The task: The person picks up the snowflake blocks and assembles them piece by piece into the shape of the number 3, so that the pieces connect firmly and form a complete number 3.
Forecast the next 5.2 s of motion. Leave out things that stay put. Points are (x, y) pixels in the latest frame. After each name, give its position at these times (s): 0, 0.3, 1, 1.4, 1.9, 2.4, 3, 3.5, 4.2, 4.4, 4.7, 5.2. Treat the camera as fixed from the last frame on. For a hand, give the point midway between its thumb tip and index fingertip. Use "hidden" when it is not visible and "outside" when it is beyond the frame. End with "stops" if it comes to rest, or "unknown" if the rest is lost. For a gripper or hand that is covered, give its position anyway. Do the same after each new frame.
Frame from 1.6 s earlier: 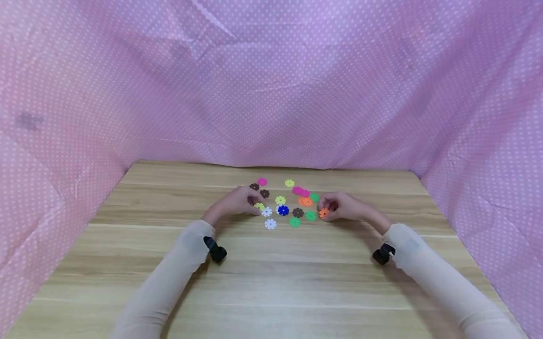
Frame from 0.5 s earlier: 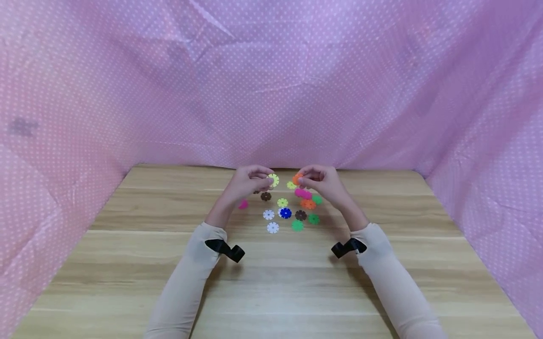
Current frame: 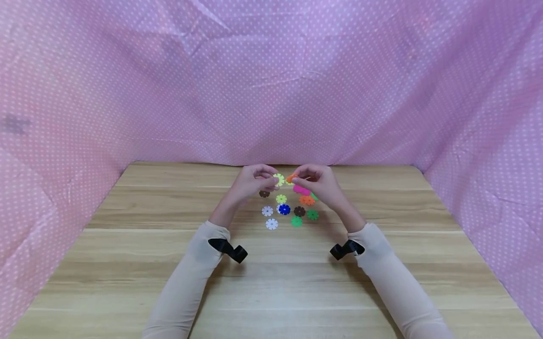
right hand: (292, 179) (291, 178) (291, 178) (291, 182) (292, 182) (292, 180) (293, 186) (305, 208) (308, 217) (309, 217) (310, 217) (307, 204)

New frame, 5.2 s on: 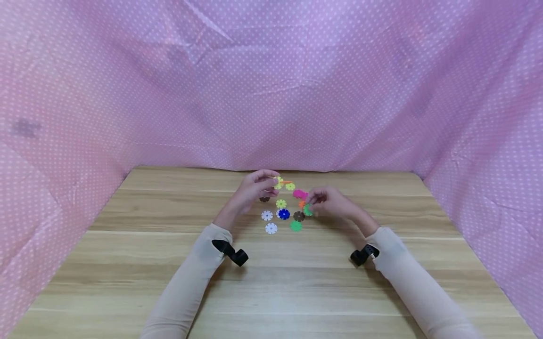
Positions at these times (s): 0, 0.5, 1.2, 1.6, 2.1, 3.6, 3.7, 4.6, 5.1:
yellow snowflake block: (278, 183) (278, 183) (278, 182) (278, 181) (275, 178) (279, 186) (279, 188) (270, 190) (269, 189)
orange snowflake block: (287, 183) (286, 182) (285, 181) (286, 183) (285, 181) (287, 182) (286, 183) (279, 187) (275, 188)
green snowflake block: (308, 210) (299, 181) (296, 180) (296, 180) (293, 180) (295, 180) (295, 180) (286, 181) (284, 179)
right hand: (307, 208) (300, 178) (298, 177) (296, 178) (294, 178) (295, 177) (295, 177) (292, 184) (294, 206)

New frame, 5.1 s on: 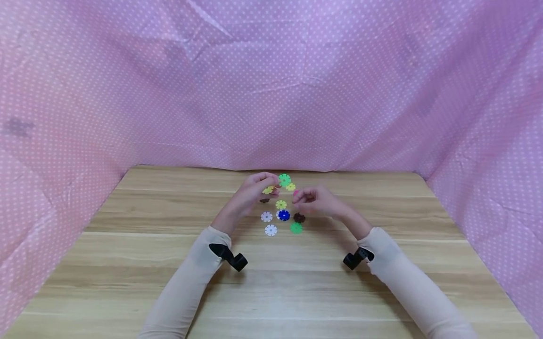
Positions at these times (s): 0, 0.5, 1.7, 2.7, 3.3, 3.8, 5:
orange snowflake block: (275, 189) (275, 189) (271, 191) (270, 193) hidden hidden (264, 191)
green snowflake block: (284, 180) (283, 179) (277, 182) (277, 184) (277, 183) (279, 182) (273, 180)
brown snowflake block: (299, 218) (299, 218) (299, 219) (296, 181) (286, 181) (288, 181) (281, 182)
right hand: (294, 207) (297, 217) (299, 221) (295, 178) (285, 181) (287, 181) (282, 188)

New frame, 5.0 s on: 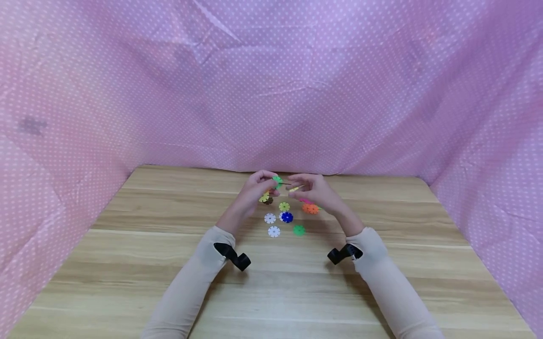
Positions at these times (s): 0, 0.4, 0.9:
right hand: (286, 189) (296, 221) (295, 233)

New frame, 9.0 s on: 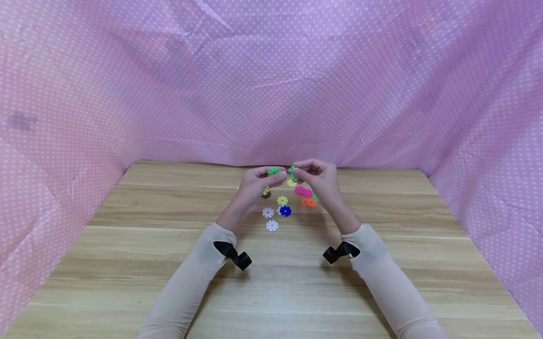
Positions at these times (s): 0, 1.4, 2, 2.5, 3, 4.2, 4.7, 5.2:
yellow snowflake block: (266, 189) (269, 201) (260, 198) (258, 200) (256, 205) (263, 209) stops
orange snowflake block: hidden (271, 193) (260, 189) (257, 191) (255, 195) hidden (264, 200) (265, 200)
green snowflake block: (274, 171) (274, 187) (264, 179) (261, 182) (261, 188) (267, 194) stops
green snowflake block: (293, 172) (290, 174) (278, 167) (274, 168) (276, 176) stops
blue snowflake block: (285, 211) (285, 211) (285, 211) (285, 211) (284, 212) (292, 182) (289, 178) (287, 176)
left hand: (282, 173) (284, 174) (274, 167) (271, 168) (273, 174) stops
right hand: (292, 168) (290, 170) (289, 184) (286, 213) (282, 214) (292, 180) (289, 179) (287, 177)

